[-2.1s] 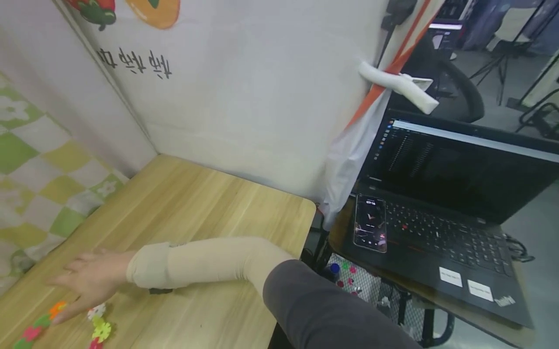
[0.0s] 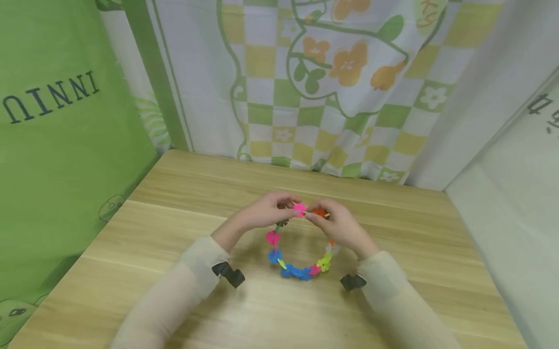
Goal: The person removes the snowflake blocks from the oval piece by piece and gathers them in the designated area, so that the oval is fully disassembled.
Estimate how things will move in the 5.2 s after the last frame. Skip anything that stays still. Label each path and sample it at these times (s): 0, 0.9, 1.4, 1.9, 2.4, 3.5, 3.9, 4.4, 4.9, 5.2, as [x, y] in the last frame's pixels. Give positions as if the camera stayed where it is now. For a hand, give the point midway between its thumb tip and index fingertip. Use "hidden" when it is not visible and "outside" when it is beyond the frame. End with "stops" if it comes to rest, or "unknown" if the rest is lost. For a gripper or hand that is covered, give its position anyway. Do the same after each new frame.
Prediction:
multicolored snowflake block ring: [294, 271] [296, 282] [296, 285] [299, 268] [296, 266] [286, 275] [289, 278] [285, 280] stops
left hand: [304, 207] [308, 219] [304, 220] [308, 213] [307, 206] [309, 215] [309, 220] stops

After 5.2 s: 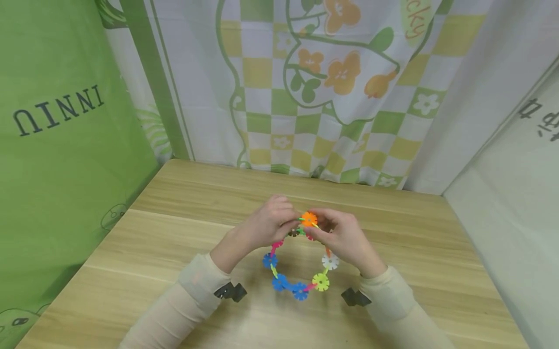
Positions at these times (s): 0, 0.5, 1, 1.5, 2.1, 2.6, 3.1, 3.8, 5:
multicolored snowflake block ring: [280, 283] [285, 275] [290, 276] [292, 277] [295, 278] [296, 282] [297, 283] [304, 280] [300, 280]
green snowflake block: [299, 220] [277, 221] [260, 222] [259, 227] stops
orange snowflake block: [309, 220] [314, 216] [314, 218] [314, 219] [313, 219] [309, 223] [307, 223] [303, 223] [297, 224]
left hand: [304, 223] [296, 214] [274, 225] [270, 216] [304, 215] [313, 221] [315, 224] [310, 219] [307, 222]

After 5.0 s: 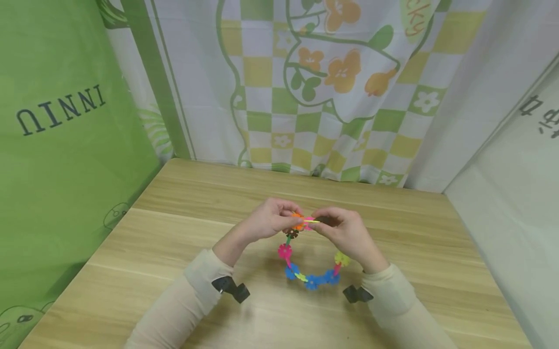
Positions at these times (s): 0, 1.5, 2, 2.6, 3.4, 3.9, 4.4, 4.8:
multicolored snowflake block ring: [301, 277] [302, 280] [300, 281] [297, 280] [292, 268] [298, 260] stops
orange snowflake block: [298, 222] [276, 220] stops
yellow snowflake block: [312, 222] [310, 227] [308, 228] [308, 230] [301, 221] [300, 223] [301, 224] [304, 225]
left hand: [308, 220] [272, 206] [294, 211] [311, 229] stops

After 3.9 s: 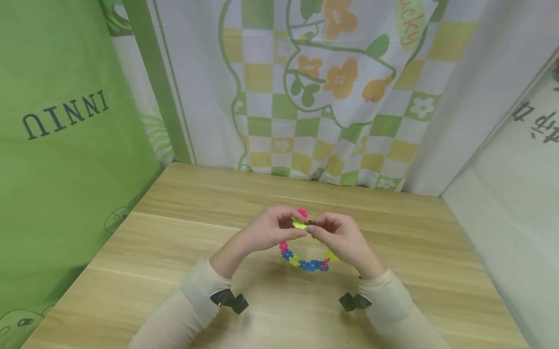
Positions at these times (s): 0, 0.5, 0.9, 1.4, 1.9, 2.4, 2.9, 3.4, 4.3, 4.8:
multicolored snowflake block ring: [298, 262] [297, 259] [295, 260] [298, 264] [305, 264] [303, 264] [303, 265] [306, 263] [308, 265] [308, 269]
yellow snowflake block: [300, 225] [302, 225] [305, 227] [288, 228] [275, 229] [270, 242] stops
left hand: [309, 229] [310, 229] [308, 228] [303, 222] [282, 231] [277, 244] [276, 240] [294, 225] [313, 230] [308, 221]

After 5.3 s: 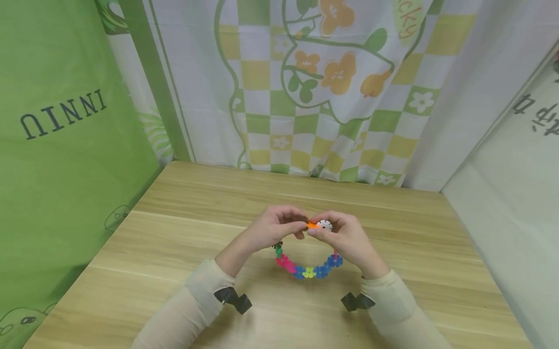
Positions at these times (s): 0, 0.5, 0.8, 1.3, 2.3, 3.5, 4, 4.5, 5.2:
brown snowflake block: [307, 223] hidden hidden hidden hidden [235, 219] stops
left hand: [311, 223] [312, 225] [308, 225] [280, 208] [243, 213] [313, 230] [307, 222] [308, 223] [315, 229]

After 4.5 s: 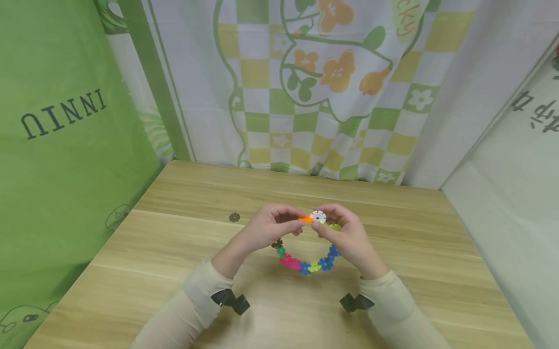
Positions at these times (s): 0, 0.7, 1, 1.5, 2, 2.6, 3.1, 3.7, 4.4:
orange snowflake block: [306, 219] [305, 223] [306, 223] [304, 223] [306, 224] [293, 209] [274, 198] [255, 197] [251, 203]
left hand: [308, 221] [314, 227] [315, 227] [314, 226] [313, 226] [302, 212] [283, 198] [264, 196] [258, 203]

